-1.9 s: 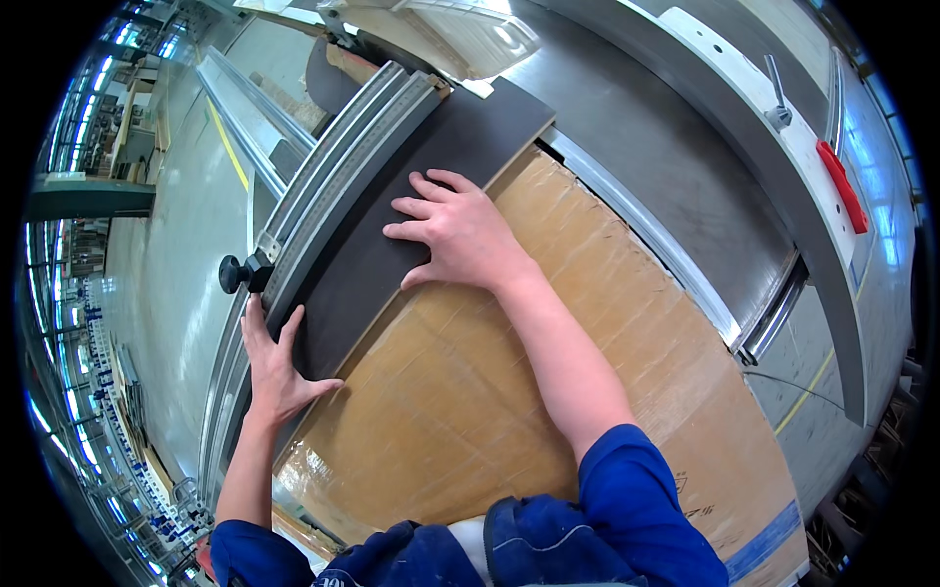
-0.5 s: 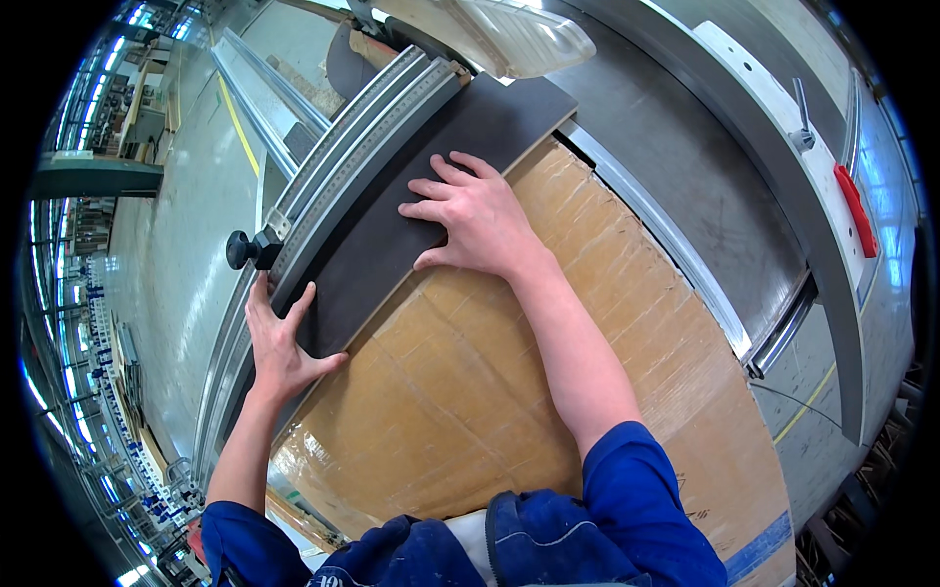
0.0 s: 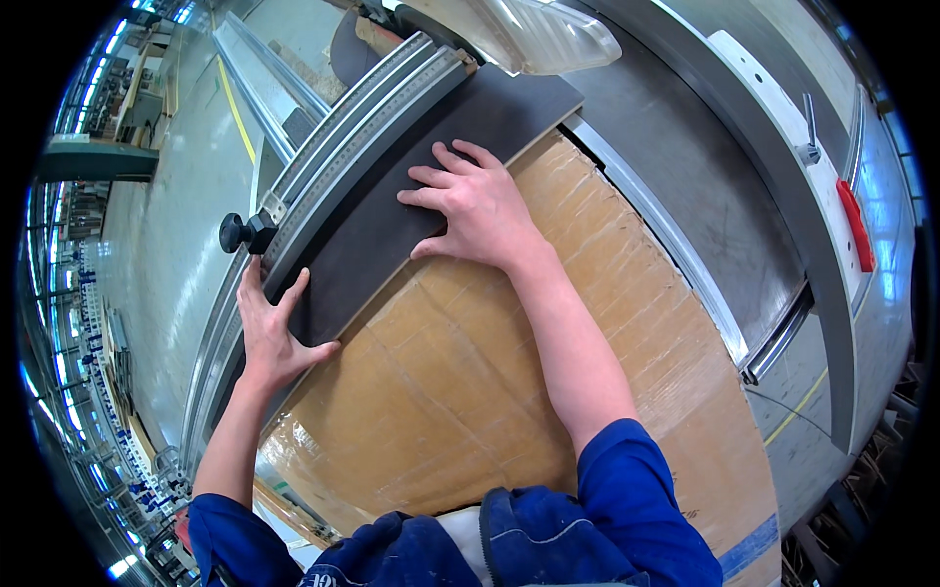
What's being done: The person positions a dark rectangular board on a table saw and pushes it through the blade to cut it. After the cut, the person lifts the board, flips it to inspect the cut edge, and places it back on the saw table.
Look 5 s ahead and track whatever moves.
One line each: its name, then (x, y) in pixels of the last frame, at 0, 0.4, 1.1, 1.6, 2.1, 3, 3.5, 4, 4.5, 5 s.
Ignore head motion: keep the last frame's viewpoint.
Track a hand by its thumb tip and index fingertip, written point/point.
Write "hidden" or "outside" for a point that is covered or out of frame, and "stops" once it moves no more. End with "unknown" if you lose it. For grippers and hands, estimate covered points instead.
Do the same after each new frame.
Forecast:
dark rectangular board: (373, 223) (371, 223) (373, 235) (373, 234) (368, 236) (359, 241) (353, 247) (353, 247) (353, 250) (363, 250)

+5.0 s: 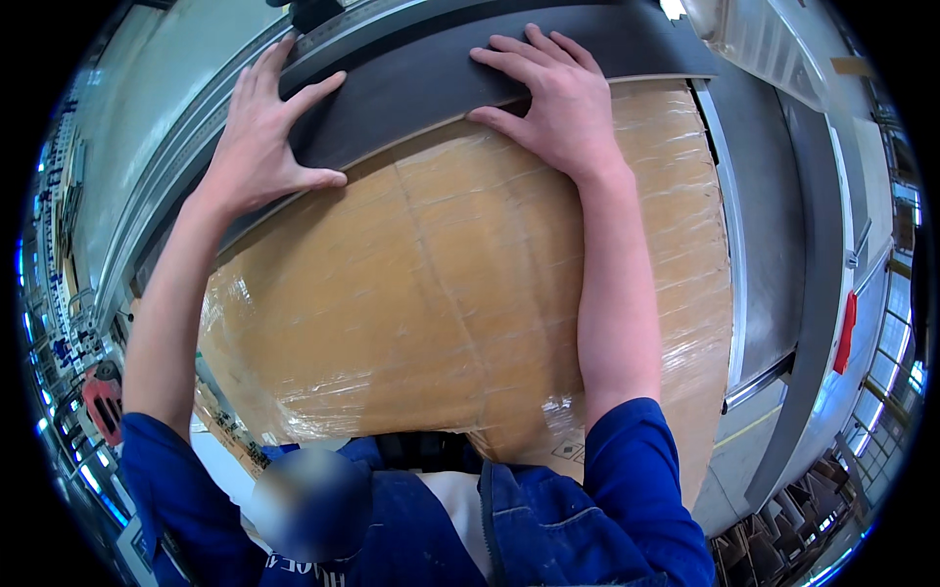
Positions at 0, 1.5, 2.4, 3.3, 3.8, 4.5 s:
dark rectangular board: (419, 88) (365, 85) (357, 85) (351, 90) stops
sliding saw table with wrapped brown top and aluminium fence: (448, 271) (399, 277) (393, 279) stops
left hand: (326, 164)/(337, 70) (132, 279)/(150, 289) (124, 283)/(141, 295) (121, 285)/(138, 299) stops
right hand: (480, 107)/(483, 52) (448, 128)/(456, 63) (436, 121)/(441, 57) stops

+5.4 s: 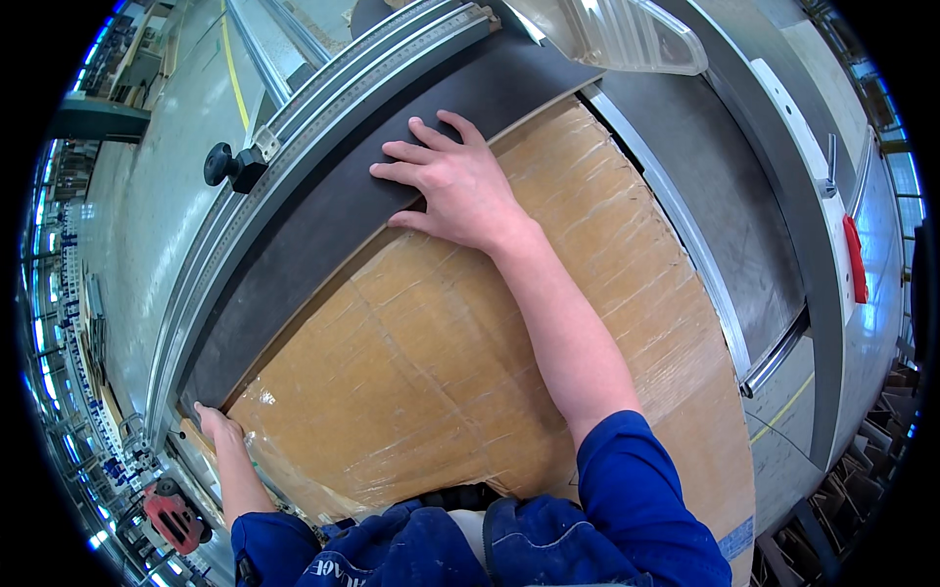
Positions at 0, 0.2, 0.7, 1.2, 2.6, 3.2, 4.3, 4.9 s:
dark rectangular board: (342, 207) (342, 209) (343, 210) (342, 212) (339, 210) (338, 210) (319, 250) (339, 266)
sliding saw table with wrapped brown top and aluminium fence: (430, 354) (431, 355) (430, 358) (427, 360) (426, 358) (427, 357) (397, 378) (417, 394)
left hand: (193, 400)/(212, 411) (194, 404)/(211, 412) (197, 411)/(214, 422) (197, 410)/(214, 420) (194, 411)/(211, 422) (193, 411)/(212, 424) (193, 408)/(213, 418) (223, 405)/(244, 417)
right hand: (399, 218)/(380, 170) (396, 220)/(382, 171) (391, 226)/(376, 176) (390, 227)/(378, 180) (389, 225)/(374, 175) (390, 225)/(372, 172) (421, 219)/(392, 162) (451, 216)/(426, 164)

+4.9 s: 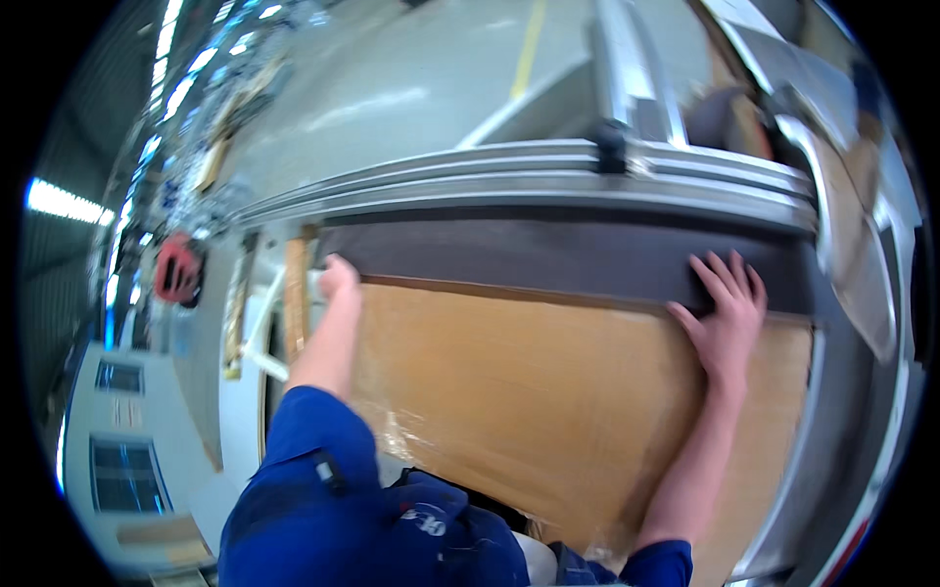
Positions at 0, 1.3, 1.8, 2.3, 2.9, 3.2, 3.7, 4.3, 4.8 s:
dark rectangular board: (573, 257) (622, 250) (601, 241) (602, 241) (623, 250) (624, 251) (601, 243) (621, 252) (620, 253)
sliding saw table with wrapped brown top and aluminium fence: (536, 396) (585, 406) (565, 402) (566, 403) (589, 408) (589, 408) (566, 405) (588, 409) (586, 408)
left hand: (352, 249)/(356, 272) (335, 252)/(339, 271) stops
right hand: (693, 311)/(713, 264) (665, 303)/(691, 259) unknown

